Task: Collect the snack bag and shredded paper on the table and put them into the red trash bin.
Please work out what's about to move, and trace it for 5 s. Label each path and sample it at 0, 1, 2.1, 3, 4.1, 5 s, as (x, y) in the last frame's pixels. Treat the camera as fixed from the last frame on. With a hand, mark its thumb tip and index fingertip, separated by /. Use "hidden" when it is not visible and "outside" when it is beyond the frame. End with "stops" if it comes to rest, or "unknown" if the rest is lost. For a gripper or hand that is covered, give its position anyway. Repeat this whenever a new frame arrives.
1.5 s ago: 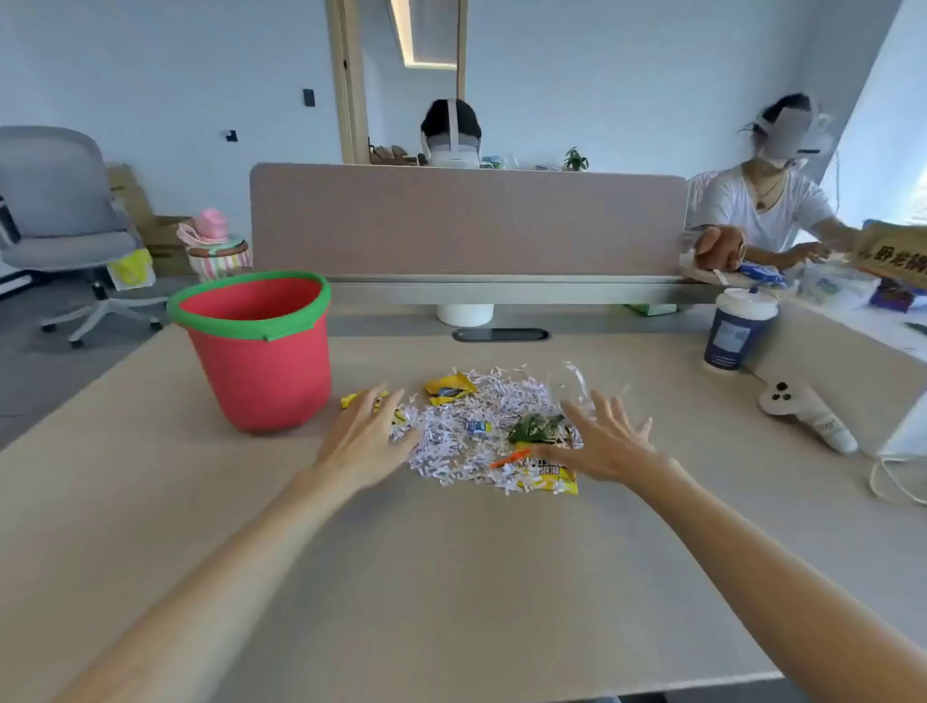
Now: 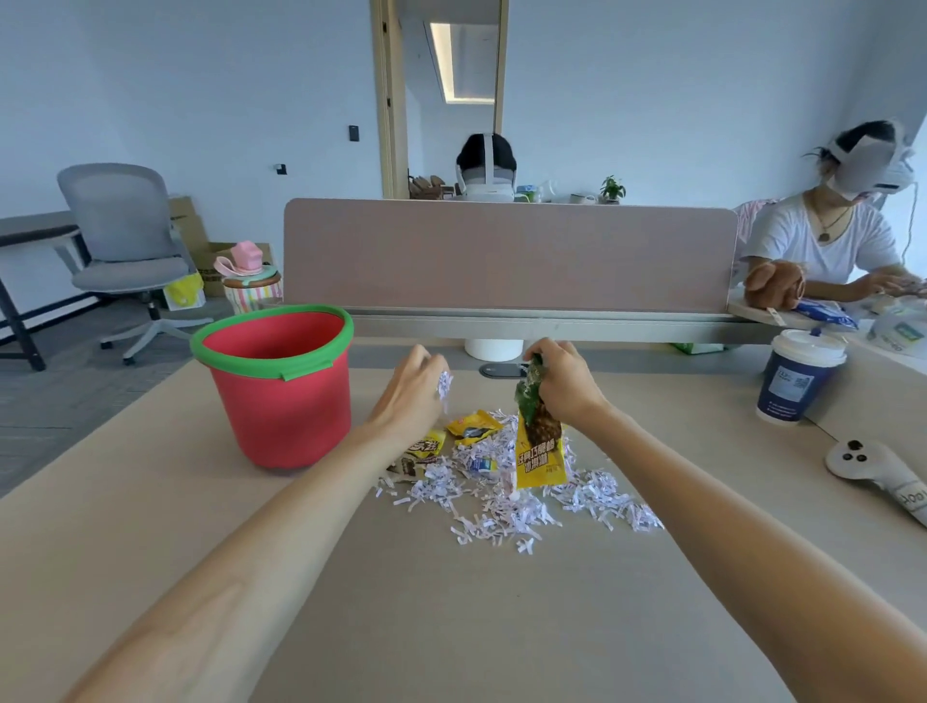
large yellow and brown snack bag: (540, 446) (526, 528) (526, 528) (526, 528) (534, 450) (522, 409)
green wrapper: (529, 391) (488, 448) (279, 313) hidden hidden hidden
small crumpled yellow wrapper: (474, 426) (474, 426) (474, 426) (474, 426) (456, 412) hidden
small orange wrapper: (511, 501) (511, 501) (511, 501) (511, 501) (473, 453) (457, 458)
small blue wrapper: (484, 464) (484, 464) (484, 464) (484, 464) (469, 439) hidden
white shredded paper: (500, 486) (488, 465) (283, 342) (497, 471) (498, 431) (489, 445)
left hand: (423, 389)/(438, 385) (448, 469)/(458, 456) (266, 314)/(260, 313) (417, 351)/(421, 333) (504, 464)/(474, 404) (455, 403)/(452, 397)
right hand: (559, 377)/(530, 357) (503, 455)/(513, 454) (280, 319)/(284, 319) (465, 370)/(464, 351) (551, 429)/(544, 409) (543, 392)/(536, 374)

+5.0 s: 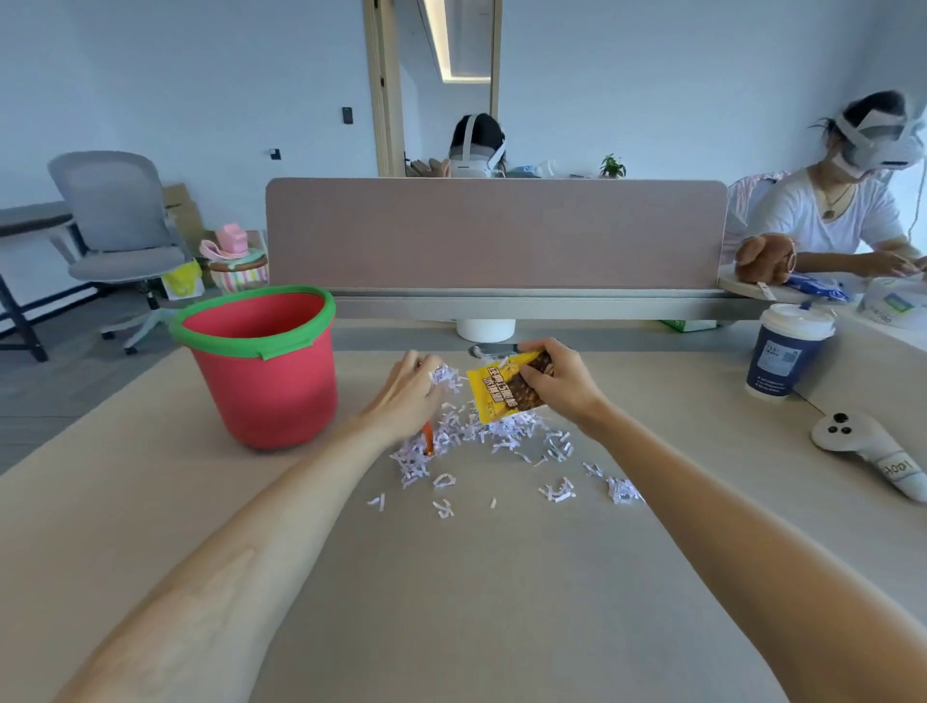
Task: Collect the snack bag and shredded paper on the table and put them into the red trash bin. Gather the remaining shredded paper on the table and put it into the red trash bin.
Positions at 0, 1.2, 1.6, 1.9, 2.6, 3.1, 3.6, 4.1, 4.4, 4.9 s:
small orange wrapper: (429, 438) (429, 438) (429, 438) (429, 438) (429, 438) (429, 438) (429, 438) (463, 421) stops
white shredded paper: (471, 420) (448, 434) (448, 434) (448, 434) (495, 424) (474, 432) (490, 433) (483, 428) (482, 436) (494, 428)
left hand: (438, 381)/(436, 375) (246, 297)/(238, 271) (295, 291)/(296, 268) (438, 346)/(441, 327) (505, 366)/(506, 350) (480, 396)/(479, 397) (368, 478)/(351, 441) (449, 426)/(435, 398) (463, 381)/(455, 368) (468, 384)/(474, 379)
right hand: (525, 368)/(519, 350) (277, 274)/(274, 262) (347, 284)/(341, 275) (493, 355)/(491, 344) (550, 394)/(553, 375) (512, 388)/(518, 378) (591, 460)/(618, 445) (510, 411)/(523, 390) (504, 379)/(518, 367) (529, 370)/(526, 375)

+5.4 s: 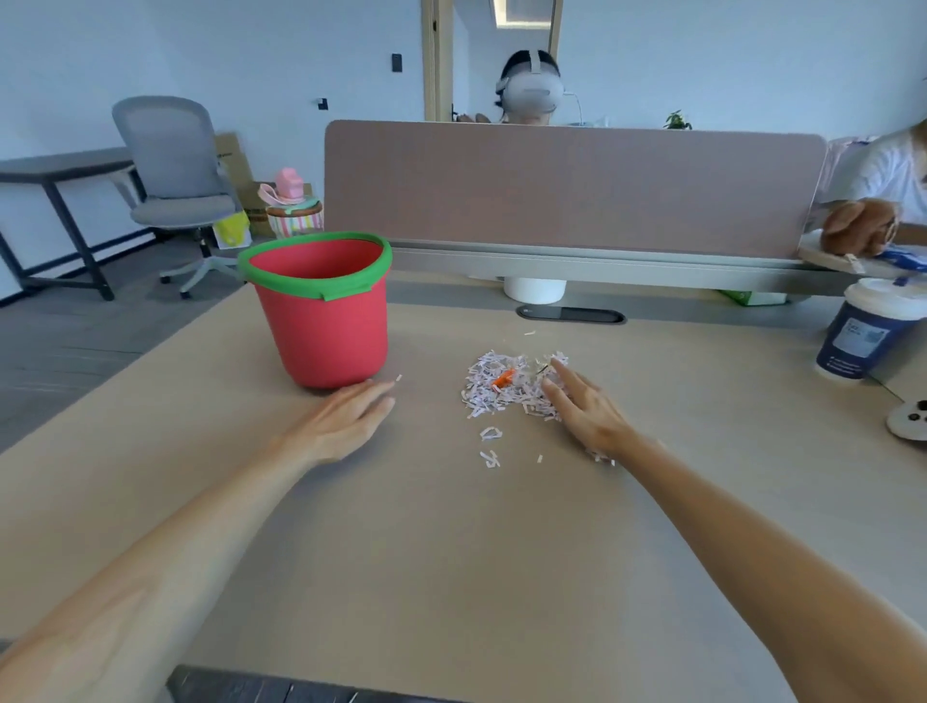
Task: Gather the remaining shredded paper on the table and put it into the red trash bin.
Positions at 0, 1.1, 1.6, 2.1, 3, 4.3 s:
white shredded paper: (514, 387) (510, 392) (515, 400) (514, 383) (475, 246) (493, 392)
left hand: (390, 402)/(393, 381) (462, 347)/(448, 350) (502, 360)/(502, 348) (518, 408)/(497, 376) (448, 259)/(440, 263) (287, 233)/(291, 229)
right hand: (545, 380)/(552, 360) (523, 346)/(527, 335) (511, 400)/(520, 356) (552, 387)/(541, 382) (500, 253)/(502, 272) (342, 243)/(340, 216)

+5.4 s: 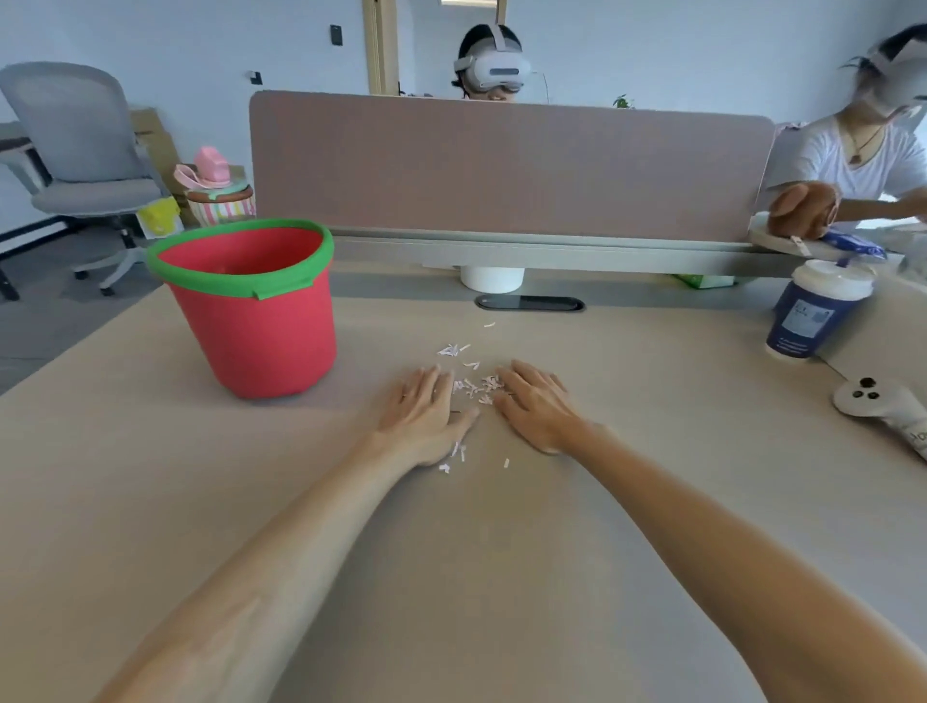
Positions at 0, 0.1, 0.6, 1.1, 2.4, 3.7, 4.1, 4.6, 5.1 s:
white shredded paper: (475, 388) (472, 385) (467, 392) (484, 394) (444, 391) (481, 391) (474, 394) (484, 398) (491, 392)
left hand: (474, 410)/(447, 371) (469, 389)/(446, 358) (453, 331)/(447, 325) (469, 383)/(468, 388) (419, 367)/(419, 355) (463, 350)/(466, 345) (402, 385)/(402, 370) (484, 385)/(463, 363) (490, 369)/(482, 378)
right hand: (497, 392)/(497, 372) (491, 379)/(491, 363) (474, 324)/(474, 315) (492, 382)/(482, 365) (449, 411)/(469, 357) (491, 445)/(503, 368) (475, 353)/(487, 333) (556, 338)/(539, 343) (539, 382)/(538, 370)

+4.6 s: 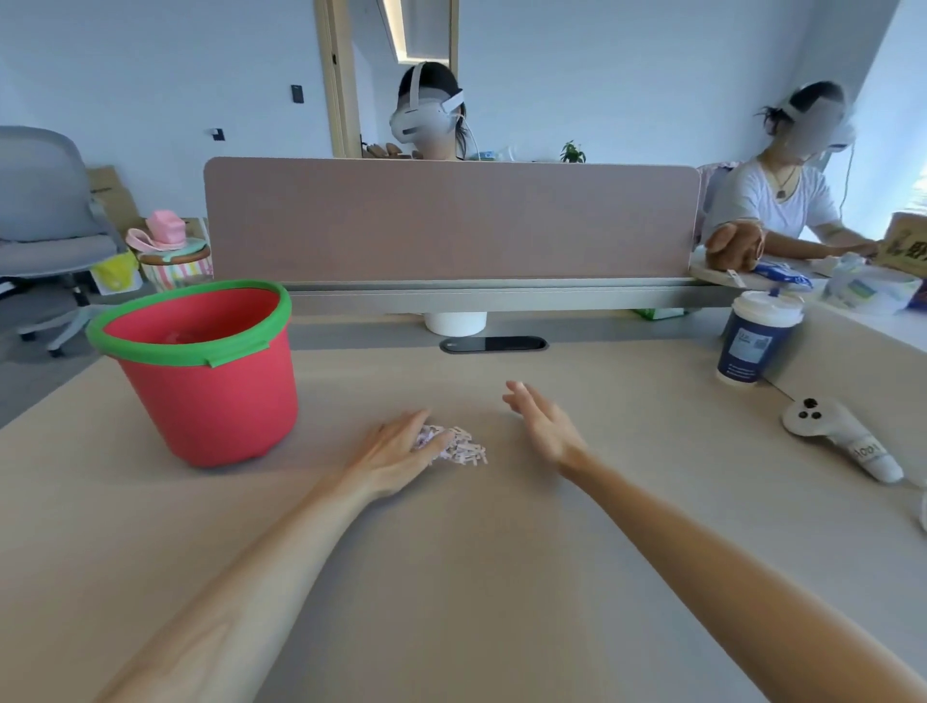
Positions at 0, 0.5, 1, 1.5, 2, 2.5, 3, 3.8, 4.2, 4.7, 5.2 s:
white shredded paper: (452, 445) (459, 437) (391, 429) (373, 297) (198, 329) (422, 451) (422, 451) (421, 445) (420, 443) (438, 437) (445, 426)
left hand: (449, 434)/(429, 412) (455, 416)/(448, 426) (363, 395)/(358, 407) (355, 297)/(349, 312) (194, 284)/(187, 291) (262, 276)/(276, 276) (352, 450)/(342, 432) (447, 396)/(444, 399) (333, 432)/(336, 444) (437, 467)/(399, 442) (432, 427)/(426, 433)
right hand: (516, 383)/(501, 387) (504, 426)/(503, 413) (418, 441)/(414, 442) (403, 286)/(396, 299) (218, 274)/(214, 283) (315, 279)/(307, 282) (479, 434)/(481, 444) (492, 418)/(485, 408) (392, 464)/(400, 433) (467, 399)/(461, 406) (509, 405)/(501, 412)

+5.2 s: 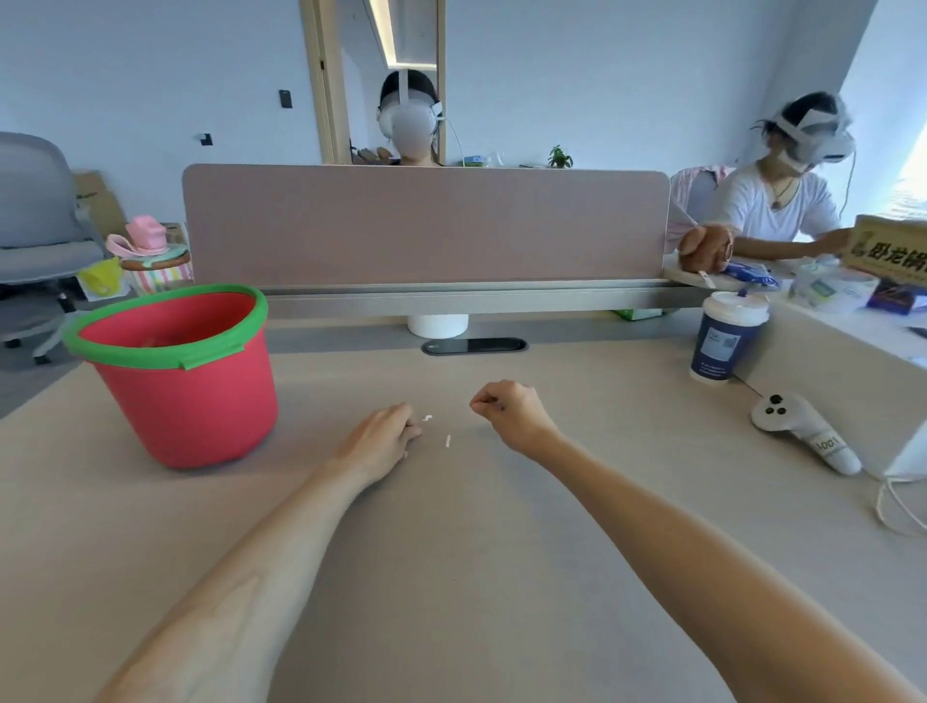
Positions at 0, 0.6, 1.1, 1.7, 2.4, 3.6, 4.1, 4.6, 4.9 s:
white shredded paper: (427, 426) (197, 279) (417, 436) (417, 436) (417, 436) (409, 440) (429, 433) (412, 424) (370, 389)
left hand: (411, 427)/(405, 433) (169, 274)/(158, 281) (166, 288)/(162, 311) (396, 423)/(398, 407) (372, 452)/(389, 437) (385, 456)/(379, 433) (427, 439)/(416, 434) (406, 398)/(398, 405) (364, 385)/(355, 394)
right hand: (485, 405)/(478, 411) (193, 267)/(196, 277) (216, 283)/(204, 272) (459, 413)/(451, 407) (461, 442)/(456, 435) (411, 443)/(407, 431) (455, 432)/(444, 420) (433, 436)/(429, 425) (386, 449)/(408, 438)

